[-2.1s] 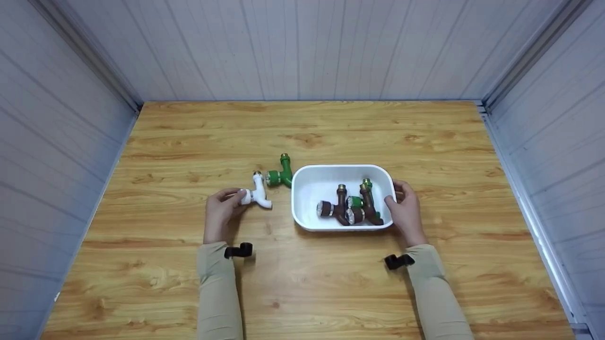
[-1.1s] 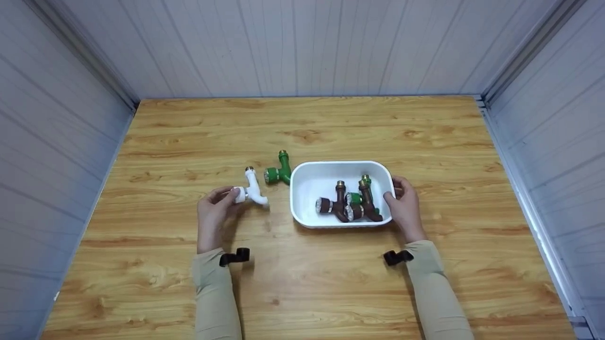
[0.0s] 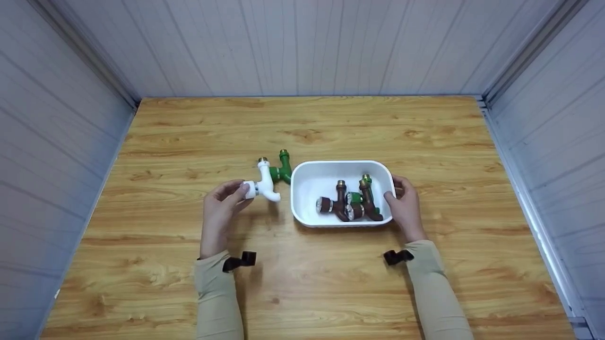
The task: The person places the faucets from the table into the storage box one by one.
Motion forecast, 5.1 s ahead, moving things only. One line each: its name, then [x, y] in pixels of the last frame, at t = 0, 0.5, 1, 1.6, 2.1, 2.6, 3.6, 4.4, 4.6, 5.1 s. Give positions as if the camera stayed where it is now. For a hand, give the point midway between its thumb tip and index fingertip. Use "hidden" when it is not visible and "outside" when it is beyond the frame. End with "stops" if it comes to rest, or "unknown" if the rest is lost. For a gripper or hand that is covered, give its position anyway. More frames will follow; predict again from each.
white faucet: [265, 185] [276, 185] [286, 188] [305, 193] [315, 197] [323, 199] [332, 200] [336, 202] stops
left hand: [243, 182] [255, 182] [264, 183] [283, 187] [294, 191] [303, 192] [314, 194] [321, 195] stops

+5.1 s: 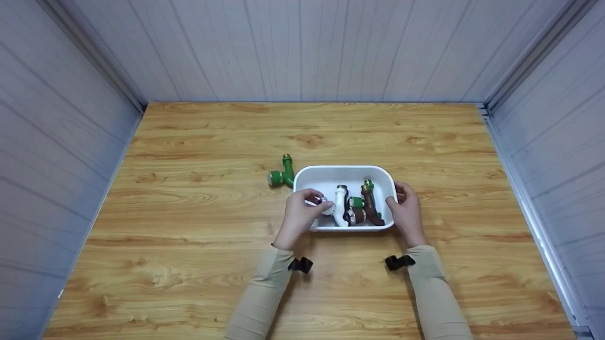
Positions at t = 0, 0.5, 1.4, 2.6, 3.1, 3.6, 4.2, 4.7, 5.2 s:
left hand: [325, 200] [326, 203] [315, 191] [310, 192] [299, 187] [291, 187] [283, 187] [273, 188] [264, 185]

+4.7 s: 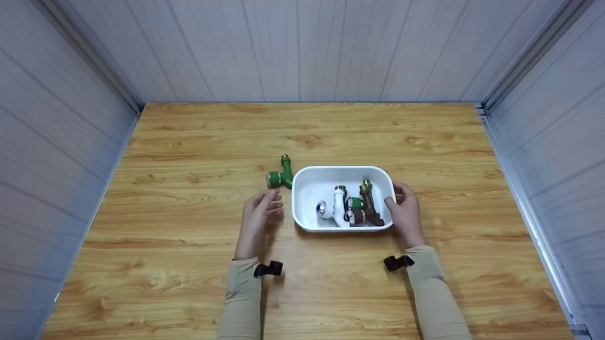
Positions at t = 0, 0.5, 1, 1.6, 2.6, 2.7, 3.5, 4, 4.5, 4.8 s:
left hand: [272, 189] [263, 186] [259, 182] [260, 177] [263, 170] [265, 170] [270, 173] stops

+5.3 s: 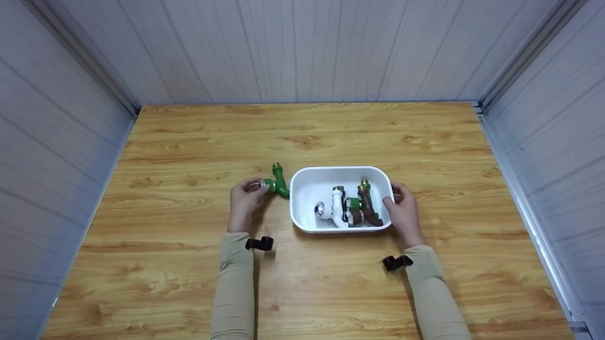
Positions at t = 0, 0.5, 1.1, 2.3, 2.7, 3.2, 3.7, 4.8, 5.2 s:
green faucet: [279, 184] [272, 186] [266, 183] [296, 181] [311, 182] [325, 183] [335, 186] [340, 191] [341, 192]
left hand: [262, 182] [255, 185] [249, 184] [275, 182] [290, 181] [304, 181] [315, 183] [321, 187] [323, 188]

